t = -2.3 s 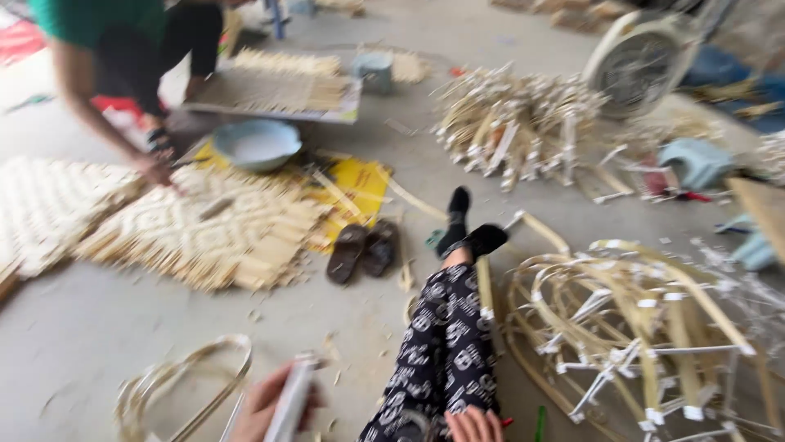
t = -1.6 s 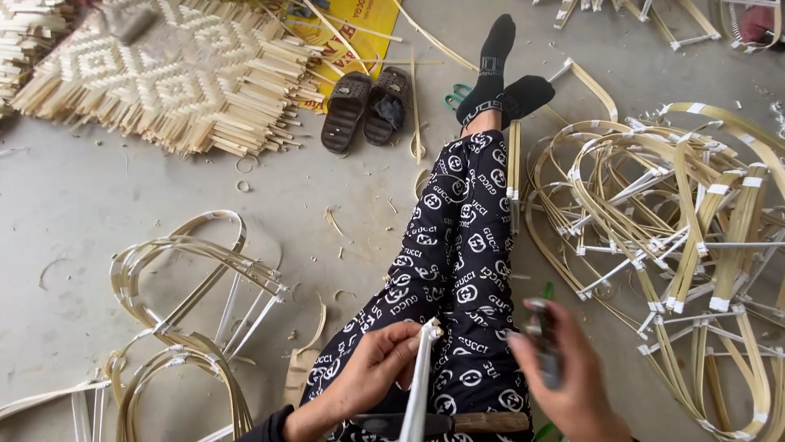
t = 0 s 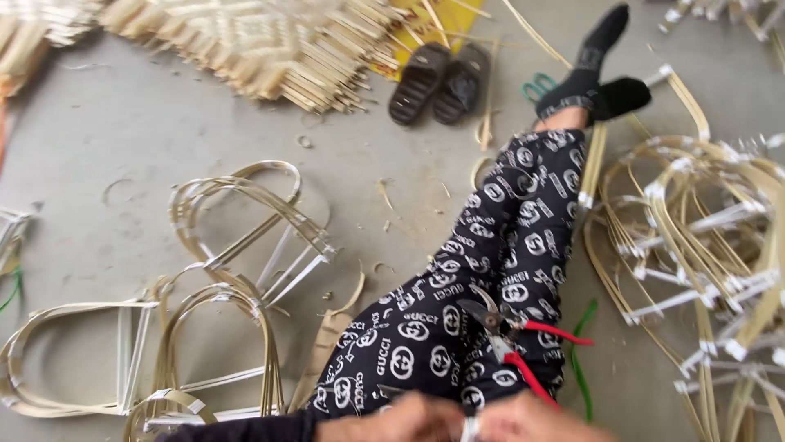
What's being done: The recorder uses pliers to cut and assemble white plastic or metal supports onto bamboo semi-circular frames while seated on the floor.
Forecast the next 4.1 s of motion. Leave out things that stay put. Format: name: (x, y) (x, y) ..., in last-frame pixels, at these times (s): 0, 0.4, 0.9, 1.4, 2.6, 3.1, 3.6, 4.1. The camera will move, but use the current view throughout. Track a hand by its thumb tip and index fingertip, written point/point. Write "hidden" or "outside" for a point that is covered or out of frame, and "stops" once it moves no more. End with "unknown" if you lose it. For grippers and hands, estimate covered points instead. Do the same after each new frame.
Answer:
U-shaped bamboo frame with white crossbars: (469, 431) (441, 365) (487, 386) (497, 401) (531, 398) (491, 390) (482, 391) (485, 313)
red-handled cutting pliers: (509, 338) (524, 341) (554, 385) (533, 378) (552, 341) (539, 372) (528, 352) (561, 297)
left hand: (451, 438)/(460, 440) (452, 322)/(472, 307) (497, 344)/(519, 338) (508, 364)/(529, 360) (542, 354)/(565, 346) (506, 347)/(532, 341) (499, 344)/(521, 345) (437, 208)/(459, 196)
right hand: (486, 423)/(482, 383) (516, 372)/(545, 308) (544, 397)/(565, 349) (526, 380)/(537, 353) (514, 357)/(505, 352) (543, 401)/(544, 332) (519, 355)/(533, 350) (523, 335)/(565, 267)

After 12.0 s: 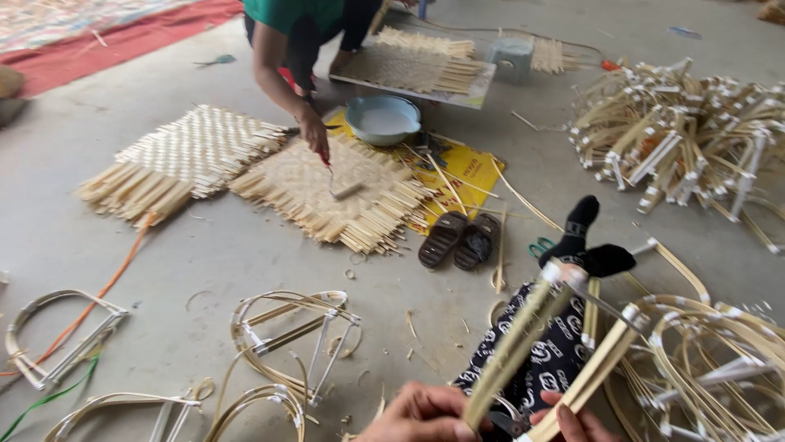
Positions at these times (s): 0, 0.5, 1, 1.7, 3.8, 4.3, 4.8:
U-shaped bamboo frame with white crossbars: (558, 356) (533, 353) (520, 358) (470, 410) (486, 368) (364, 348) outside
left hand: (466, 430)/(482, 421) (440, 376)/(449, 336) (437, 356)/(446, 338) (499, 400)/(502, 380) (455, 376)/(456, 361) (385, 316)/(392, 303) (470, 417)/(486, 407)
right hand: (564, 412)/(549, 402) (584, 419)/(559, 399) (560, 434)/(547, 419) (494, 433)/(480, 426) unknown

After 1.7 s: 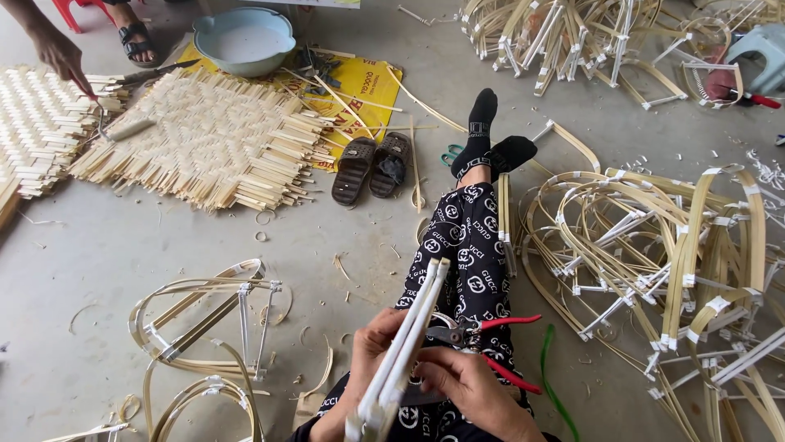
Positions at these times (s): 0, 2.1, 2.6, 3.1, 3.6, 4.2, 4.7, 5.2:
U-shaped bamboo frame with white crossbars: (399, 354) (414, 299) (272, 332) (403, 393) (415, 380) (425, 386) (377, 310) (411, 381)
knife with wooden handle: (423, 397) hidden hidden hidden hidden hidden (439, 364) (439, 364)
left hand: (422, 338)/(422, 316) (387, 316)/(385, 302) (287, 290)/(293, 273) (398, 363)/(414, 346) (413, 353)/(429, 346) (418, 360)/(432, 356) (315, 288)/(311, 257) (428, 343)/(438, 318)

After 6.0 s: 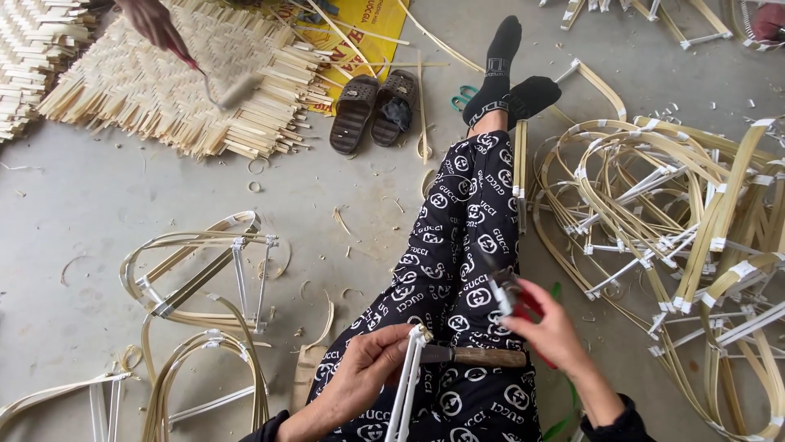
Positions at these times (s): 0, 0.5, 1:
U-shaped bamboo frame with white crossbars: (406, 383) (453, 398) (454, 403)
red-handled cutting pliers: (510, 295) (612, 372) (507, 381)
left hand: (410, 340)/(429, 336) (448, 363)/(466, 352) (448, 363)/(465, 361)
right hand: (502, 324)/(520, 276) (555, 362)/(577, 331) (529, 381)/(535, 338)

